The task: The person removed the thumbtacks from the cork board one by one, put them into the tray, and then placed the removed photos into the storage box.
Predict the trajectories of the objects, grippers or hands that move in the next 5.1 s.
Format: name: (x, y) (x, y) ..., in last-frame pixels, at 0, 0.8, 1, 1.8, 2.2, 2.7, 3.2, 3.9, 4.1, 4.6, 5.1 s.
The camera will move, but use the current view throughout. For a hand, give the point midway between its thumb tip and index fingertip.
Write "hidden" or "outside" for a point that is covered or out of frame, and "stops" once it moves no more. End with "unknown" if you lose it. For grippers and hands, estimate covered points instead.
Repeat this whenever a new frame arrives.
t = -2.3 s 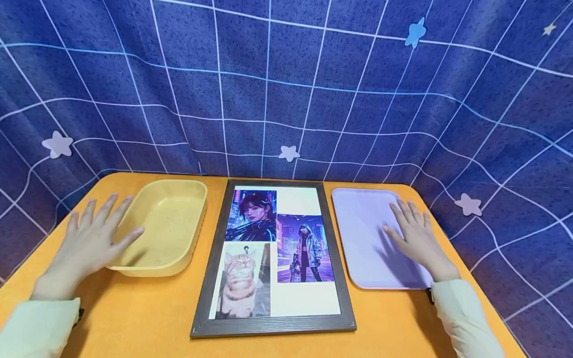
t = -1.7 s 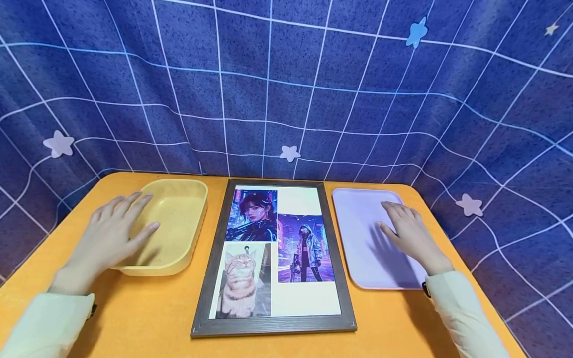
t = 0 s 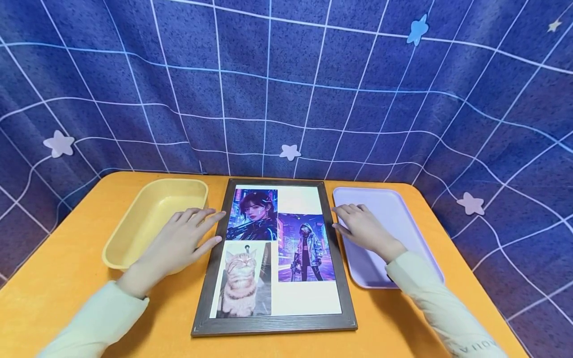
left hand: (216, 225) (247, 240) (256, 242) (281, 258) stops
right hand: (327, 217) (310, 218) (306, 219) (293, 218) stops

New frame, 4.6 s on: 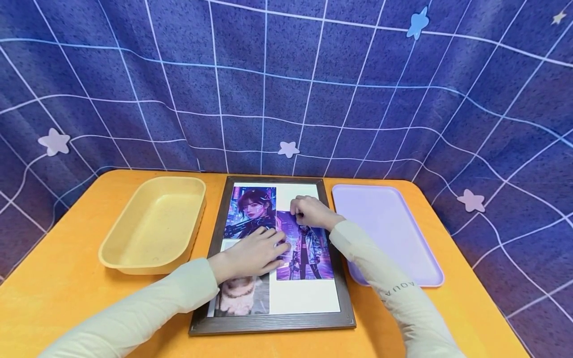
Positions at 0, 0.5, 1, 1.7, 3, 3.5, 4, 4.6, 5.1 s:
small metal thumbtack: hidden hidden hidden hidden (299, 206) (315, 202) (332, 204) (344, 205) (347, 209)
right hand: (290, 216) (289, 216) (289, 216) (288, 215) (294, 208) (309, 204) (327, 204) (340, 206) (344, 208)

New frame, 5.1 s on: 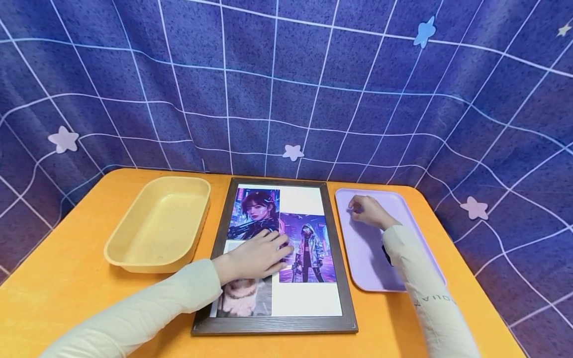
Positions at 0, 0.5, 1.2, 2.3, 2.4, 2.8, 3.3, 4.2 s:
right hand: (347, 211) (347, 214) (347, 211) (325, 209) (323, 210) (315, 215) (313, 219) (309, 219)

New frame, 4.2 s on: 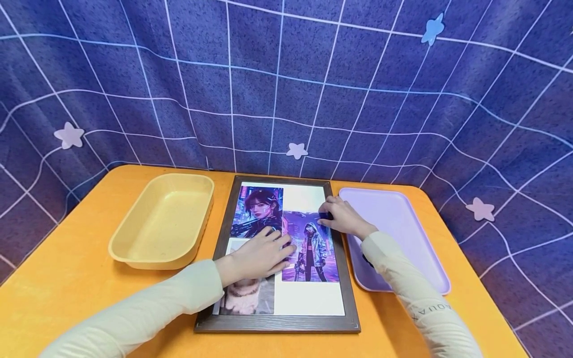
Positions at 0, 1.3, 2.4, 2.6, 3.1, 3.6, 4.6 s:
left hand: (286, 256) (251, 223) (162, 196) (148, 194) (129, 202) (128, 208) (128, 209)
right hand: (312, 218) (314, 217) (314, 216) (314, 215) (315, 212) (316, 212) (317, 202)

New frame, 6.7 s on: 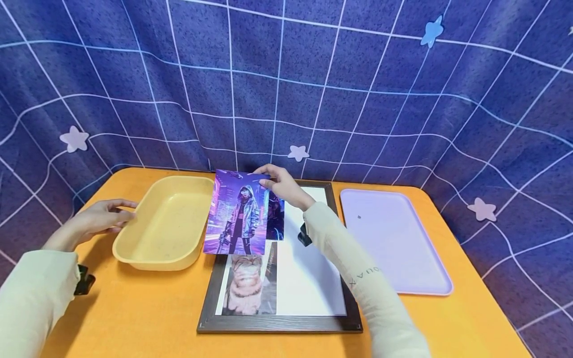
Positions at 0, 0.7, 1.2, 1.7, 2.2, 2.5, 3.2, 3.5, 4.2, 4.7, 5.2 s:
purple photo of a standing hooded figure: (238, 212) (193, 206) (174, 205) (178, 213) (175, 220) (175, 223) stops
left hand: (132, 211) (134, 212) (132, 212) (135, 214) (132, 212) (134, 214) (133, 212) (133, 211) (132, 202) (158, 194) (188, 193)
right hand: (252, 178) (212, 172) (194, 172) (192, 178) (188, 184) (190, 183) (191, 185) (193, 183) (213, 182) (239, 182) (256, 182)

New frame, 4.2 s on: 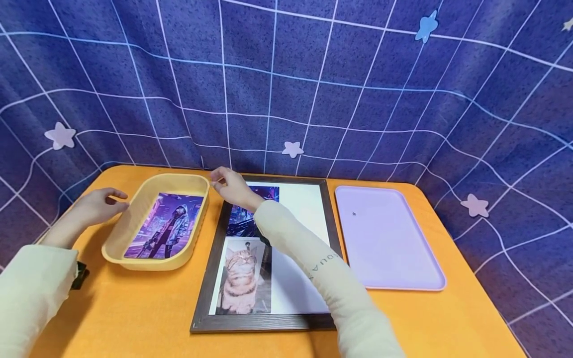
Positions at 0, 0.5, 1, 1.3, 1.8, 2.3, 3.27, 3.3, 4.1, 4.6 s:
left hand: (122, 200) (149, 193) (179, 191) (197, 195) (218, 205) (228, 215) (240, 220) stops
right hand: (206, 180) (232, 179) (250, 179) (256, 179) (257, 183) (253, 187) (248, 189) stops

